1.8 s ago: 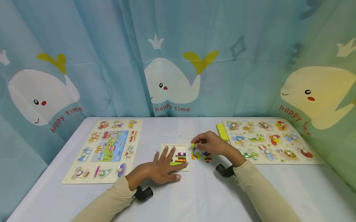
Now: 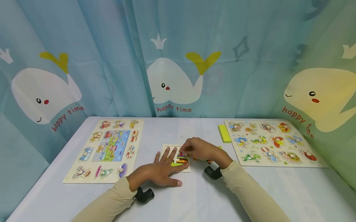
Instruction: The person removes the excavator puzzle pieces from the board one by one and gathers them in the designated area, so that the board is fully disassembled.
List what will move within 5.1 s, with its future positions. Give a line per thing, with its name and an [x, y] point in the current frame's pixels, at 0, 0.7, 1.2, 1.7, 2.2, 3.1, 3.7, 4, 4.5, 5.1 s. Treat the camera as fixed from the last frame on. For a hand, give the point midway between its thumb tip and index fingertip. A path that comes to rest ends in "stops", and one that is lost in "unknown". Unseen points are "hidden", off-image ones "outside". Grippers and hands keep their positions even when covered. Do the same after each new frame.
purple and red puzzle piece: [182, 157] [181, 153] [198, 151] [208, 152] [214, 155] [217, 156] stops
right hand: [190, 154] [189, 151] [205, 149] [216, 150] [222, 153] [224, 153] [224, 153] [226, 151] [221, 149] [203, 148]

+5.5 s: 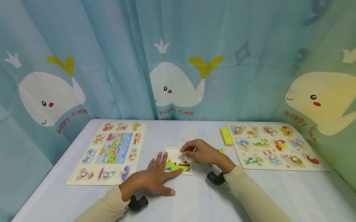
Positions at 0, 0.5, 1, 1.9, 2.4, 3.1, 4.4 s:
green and blue corner puzzle piece: [169, 166] [169, 166] [169, 166] [168, 165] [170, 162] [183, 160] [200, 168]
right hand: [190, 154] [180, 158] [177, 159] [176, 159] [178, 156] [191, 154] [207, 165]

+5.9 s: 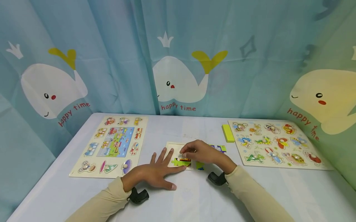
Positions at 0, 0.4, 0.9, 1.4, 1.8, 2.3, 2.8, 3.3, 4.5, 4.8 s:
green edge puzzle piece: [178, 162] [178, 162] [178, 161] [177, 161] [178, 160] [190, 157] [206, 159] [210, 166] stops
right hand: [190, 155] [185, 158] [185, 157] [184, 159] [185, 155] [197, 152] [213, 156] [217, 163] [222, 164] [219, 162]

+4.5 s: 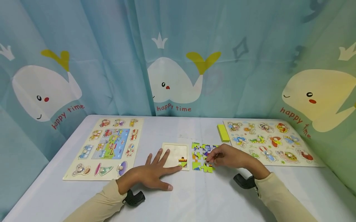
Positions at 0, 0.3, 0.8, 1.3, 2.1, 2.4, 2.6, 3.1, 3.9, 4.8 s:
green and orange corner puzzle piece: [183, 162] [183, 162] [183, 162] [183, 162] [183, 162] [183, 161] [183, 162] [181, 162] [187, 156] [212, 159]
right hand: [218, 163] [214, 161] [205, 156] [195, 155] [190, 154] [190, 154] [189, 155] [188, 162] [193, 153] [219, 157]

